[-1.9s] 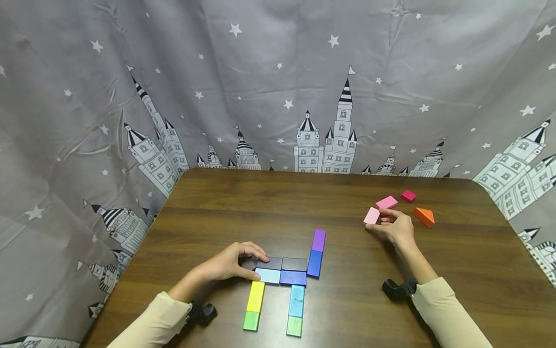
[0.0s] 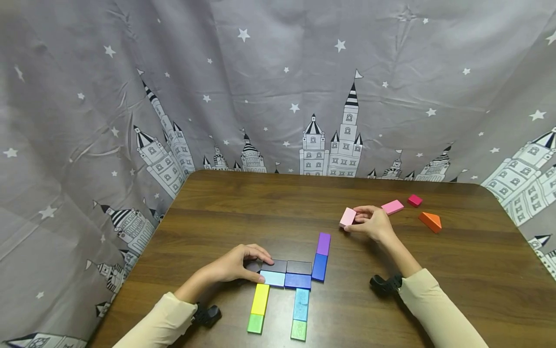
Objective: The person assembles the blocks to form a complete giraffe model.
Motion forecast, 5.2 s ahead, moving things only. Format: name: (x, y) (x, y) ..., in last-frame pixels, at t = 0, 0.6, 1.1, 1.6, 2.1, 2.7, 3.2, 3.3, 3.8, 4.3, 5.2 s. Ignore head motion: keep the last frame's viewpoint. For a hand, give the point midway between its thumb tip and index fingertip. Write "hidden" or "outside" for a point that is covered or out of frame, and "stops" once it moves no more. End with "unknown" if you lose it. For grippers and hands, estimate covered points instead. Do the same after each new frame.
light pink rectangular block: (347, 217) (333, 220) (330, 220) (330, 221) (328, 223) stops
right hand: (339, 219) (325, 221) (322, 222) (322, 220) (320, 222) (319, 222) (329, 216) (334, 213) (361, 205) (376, 204) (381, 209)

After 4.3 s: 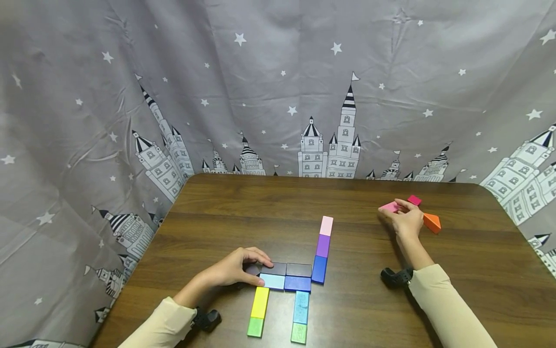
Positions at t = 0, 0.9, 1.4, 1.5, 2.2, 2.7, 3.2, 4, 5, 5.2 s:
bright pink rectangular block: (389, 208) (391, 207) (391, 207) (391, 207) (373, 203) (360, 202) (344, 204) (335, 207) (331, 208) (331, 208)
right hand: (376, 205) (380, 210) (381, 211) (381, 210) (364, 204) (351, 203) (336, 205) (327, 208) stops

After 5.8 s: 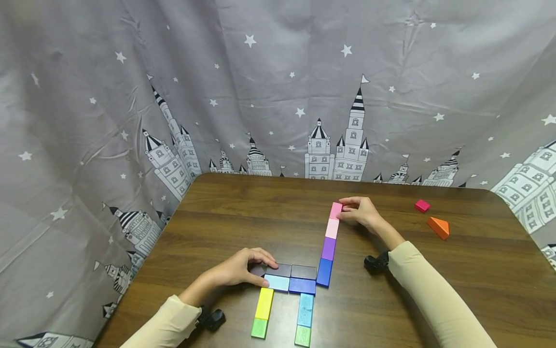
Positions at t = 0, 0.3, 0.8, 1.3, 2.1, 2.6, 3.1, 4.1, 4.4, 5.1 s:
small red block: (422, 206) (422, 206) (422, 206) (422, 206) (423, 205) (423, 205) (422, 200) (388, 194) (374, 197) (351, 200)
right hand: (330, 207) (345, 198) (384, 190) (408, 196) (413, 206) (413, 207) (412, 203) (378, 197) (365, 198) (341, 201)

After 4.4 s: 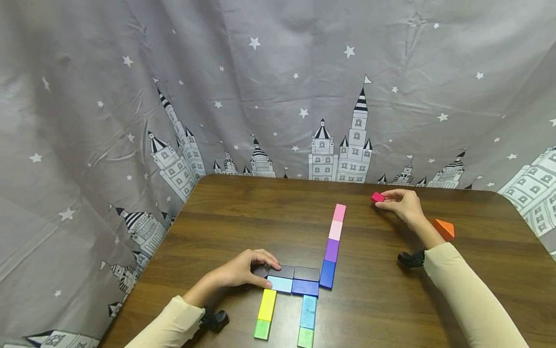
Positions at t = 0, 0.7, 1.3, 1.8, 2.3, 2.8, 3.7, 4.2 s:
small red block: (378, 198) (354, 202) (352, 202) (349, 201) (344, 200) stops
right hand: (369, 200) (345, 203) (343, 202) (341, 199) (336, 199) (335, 199) (344, 195) (375, 193)

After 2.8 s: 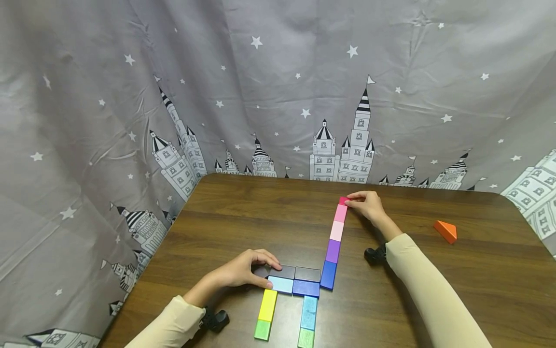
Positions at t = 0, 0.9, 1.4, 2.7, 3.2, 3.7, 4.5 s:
orange triangular block: (447, 230) (447, 230) (447, 230) (446, 228) (446, 228) (444, 225) (417, 214)
right hand: (336, 200) (345, 195) (377, 194) (435, 230) (437, 231) (435, 226) (408, 214)

